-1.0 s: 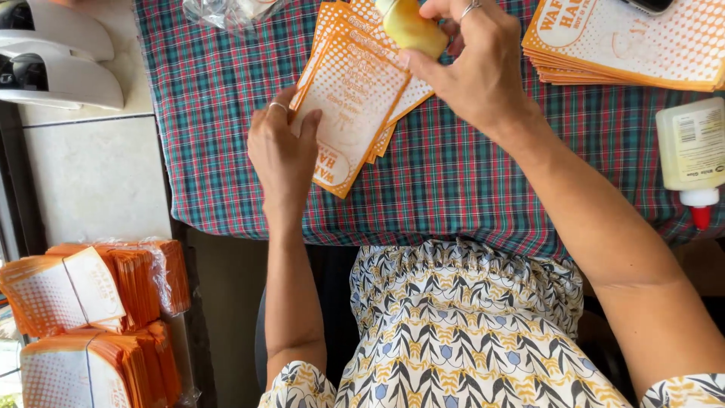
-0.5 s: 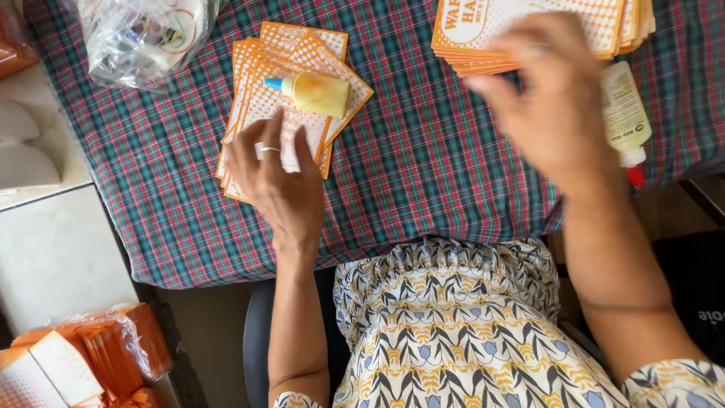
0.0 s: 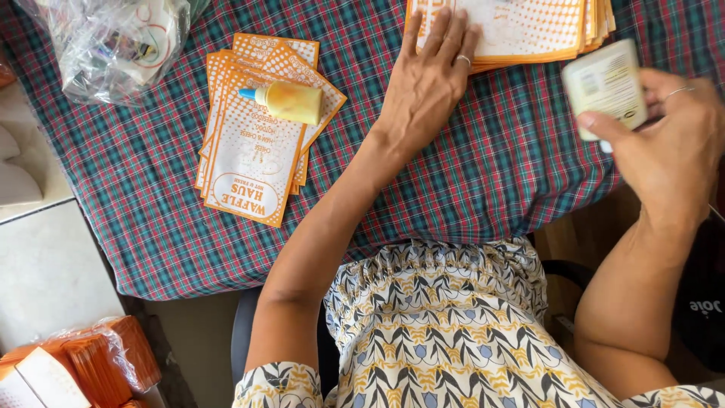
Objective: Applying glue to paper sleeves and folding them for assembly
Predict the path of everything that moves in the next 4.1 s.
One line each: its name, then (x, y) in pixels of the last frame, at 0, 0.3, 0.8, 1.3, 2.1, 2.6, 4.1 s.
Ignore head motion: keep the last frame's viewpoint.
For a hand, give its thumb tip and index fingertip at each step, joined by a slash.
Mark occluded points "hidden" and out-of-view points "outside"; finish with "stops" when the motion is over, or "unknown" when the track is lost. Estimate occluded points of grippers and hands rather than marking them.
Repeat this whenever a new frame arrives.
large white glue bottle with red tip: (606, 93) (628, 83) (645, 85) (608, 89) (539, 96) (549, 142) (600, 117)
orange and white Waffle Haus paper sleeve: (498, 27) (474, 59) (417, 148) (417, 150) (405, 148) (401, 146) (393, 152)
left hand: (456, 59)/(475, 23) (443, 97)/(443, 98) (405, 149)/(388, 147) (432, 176)/(438, 158) (456, 178)/(428, 110) (456, 177)/(427, 111) (437, 213)/(438, 206)
right hand: (588, 119)/(635, 76) (601, 102)/(658, 64) (627, 96)/(648, 75) unknown

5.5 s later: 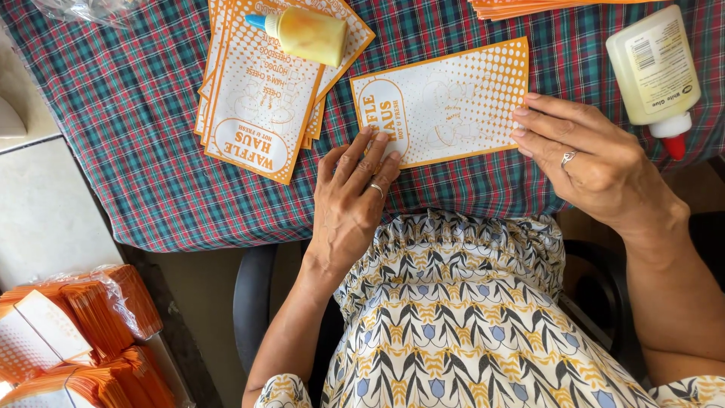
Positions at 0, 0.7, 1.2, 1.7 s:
left hand: (387, 171)/(398, 154) (396, 174)/(397, 156) (392, 161)/(393, 151) (403, 149)/(414, 135)
right hand: (519, 140)/(513, 131) (516, 139)/(512, 136) (519, 134)/(519, 112) (530, 150)/(515, 54)

